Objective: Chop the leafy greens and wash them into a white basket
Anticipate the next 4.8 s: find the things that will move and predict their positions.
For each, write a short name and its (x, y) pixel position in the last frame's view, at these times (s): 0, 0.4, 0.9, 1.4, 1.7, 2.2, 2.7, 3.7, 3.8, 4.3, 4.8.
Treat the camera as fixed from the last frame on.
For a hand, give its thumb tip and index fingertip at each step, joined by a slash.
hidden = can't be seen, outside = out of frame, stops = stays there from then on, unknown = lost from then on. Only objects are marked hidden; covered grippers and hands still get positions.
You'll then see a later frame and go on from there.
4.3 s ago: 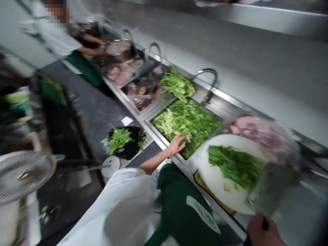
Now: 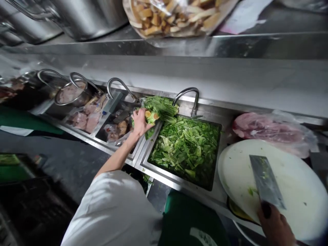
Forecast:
steel cleaver: (266, 183) (289, 190) (327, 215) (319, 209) (319, 207) (316, 218) (312, 219) (301, 219) (295, 212) (309, 212) (308, 201)
head of long-leaf lettuce: (145, 121) (217, 164) (251, 183) (259, 182) (259, 182) (263, 171) (254, 177) (241, 188) (243, 187) (246, 191) (246, 191)
head of long-leaf lettuce: (150, 115) (222, 155) (249, 170) (251, 152) (261, 155) (288, 166) (288, 166) (288, 166) (288, 166) (267, 157) (262, 172)
left hand: (154, 122)/(148, 109) (236, 172)/(234, 153) (276, 189)/(265, 168) (266, 173)/(282, 156) (273, 174)/(284, 164) (291, 178)/(283, 160) unknown
right hand: (258, 208)/(266, 203) (302, 230)/(300, 215) outside/(325, 238) outside/(322, 239) outside/(323, 240) outside (321, 245)/outside outside outside outside (324, 240)/(315, 239)

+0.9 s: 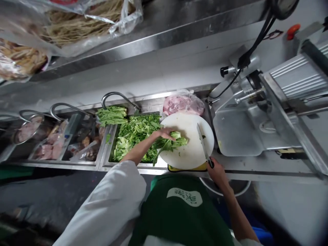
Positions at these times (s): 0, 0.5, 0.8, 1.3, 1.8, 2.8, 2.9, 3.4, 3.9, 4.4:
steel cleaver: (203, 143) (204, 142) (204, 141) (202, 148) (204, 151) (194, 153) (193, 150) (200, 147) (196, 140) (194, 140)
head of long-leaf lettuce: (167, 143) (172, 141) (172, 141) (155, 131) (159, 138) (166, 150) (167, 149) (170, 151) stops
head of long-leaf lettuce: (167, 136) (169, 123) (169, 122) (170, 122) (170, 122) (170, 122) (170, 122) (171, 123) (171, 133) (171, 134)
left hand: (176, 140)/(176, 130) (178, 133)/(184, 118) (175, 132)/(181, 123) (161, 128)/(164, 120) unknown
right hand: (208, 162)/(207, 158) (208, 159)/(207, 159) (209, 158)/(208, 160) (209, 163)/(209, 166) (207, 164)/(208, 168) (200, 173)/(199, 175) (199, 170)/(199, 170) (204, 163)/(205, 165) (200, 159)/(200, 161) (200, 156)/(200, 156)

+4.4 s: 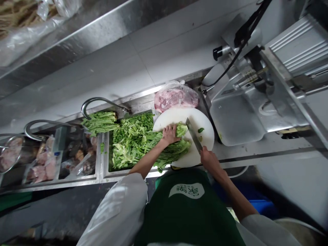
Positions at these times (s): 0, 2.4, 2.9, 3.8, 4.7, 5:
steel cleaver: (194, 136) (203, 146) (203, 136) (181, 147) (188, 143) (193, 143)
left hand: (181, 138)/(176, 124) (109, 225)/(110, 218) (168, 153)/(174, 147) (179, 150)/(179, 147) (183, 156)/(182, 150) (183, 153)/(183, 151)
right hand: (203, 152)/(203, 151) (208, 158)/(211, 156) (217, 147)/(218, 145) (196, 148)/(197, 146) (202, 146)/(204, 143) (211, 149)/(213, 147)

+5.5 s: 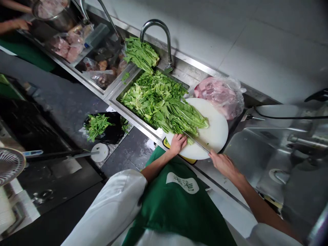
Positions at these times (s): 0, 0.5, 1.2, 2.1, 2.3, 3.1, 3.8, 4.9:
steel cleaver: (198, 143) (196, 142) (189, 139) (189, 141) (189, 140) (211, 147) (204, 144) (204, 146)
left hand: (187, 140)/(188, 139) (187, 141)/(187, 139) (186, 142)/(187, 140) (186, 142)/(186, 141) (184, 143)/(185, 142) (194, 129)/(193, 130) (191, 128)/(191, 131) (191, 128)/(192, 130)
right hand: (209, 155)/(210, 155) (208, 155)/(210, 155) (200, 150)/(202, 149) (199, 154)/(201, 154) (199, 153)/(201, 154) (219, 165)/(221, 166) (216, 160)/(217, 158) (216, 164)/(217, 164)

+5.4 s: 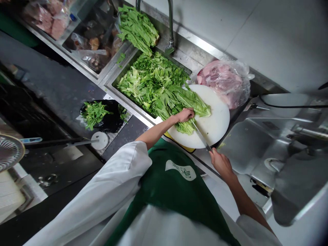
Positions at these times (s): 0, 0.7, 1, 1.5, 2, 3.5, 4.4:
steel cleaver: (200, 135) (201, 138) (219, 144) (210, 123) (203, 117) (207, 128) (208, 129)
head of long-leaf lettuce: (192, 100) (192, 100) (192, 105) (187, 105) (186, 104) (189, 105) (189, 105)
left hand: (191, 118)/(192, 120) (192, 116)/(192, 119) (198, 108)/(199, 103) (201, 118)/(201, 118) (200, 121)/(200, 121) (199, 122)/(201, 121) (198, 122)/(199, 123)
right hand: (213, 155)/(214, 155) (213, 158)/(214, 158) (225, 163)/(224, 167) (218, 140)/(219, 142) (209, 133)/(210, 135) (215, 143)/(215, 146) (213, 143)/(213, 145)

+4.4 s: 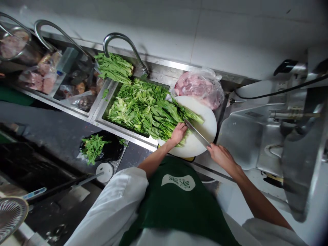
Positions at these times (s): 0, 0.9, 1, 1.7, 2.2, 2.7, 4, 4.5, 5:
steel cleaver: (197, 134) (202, 145) (205, 149) (211, 145) (211, 139) (206, 136) (207, 127) (193, 120) (203, 125)
head of long-leaf lettuce: (165, 128) (165, 128) (165, 128) (165, 128) (165, 128) (165, 128) (169, 131) (171, 127) (175, 128)
head of long-leaf lettuce: (173, 116) (175, 116) (177, 116) (177, 116) (180, 114) (179, 115) (185, 117) (178, 117) (183, 119)
left hand: (186, 129)/(187, 130) (186, 127)/(188, 126) (188, 121)/(192, 119) (198, 129)/(197, 129) (198, 129)/(198, 130) (197, 129)/(197, 131) (167, 145)/(174, 131) (172, 132)/(183, 119) (180, 135)/(184, 115)
right hand: (205, 146)/(207, 148) (213, 160)/(214, 162) (216, 164)/(217, 168) (218, 160)/(219, 164) (218, 158)/(220, 160) (213, 150)/(214, 152) (213, 143)/(213, 143) (201, 135)/(201, 136) (205, 144)/(203, 143)

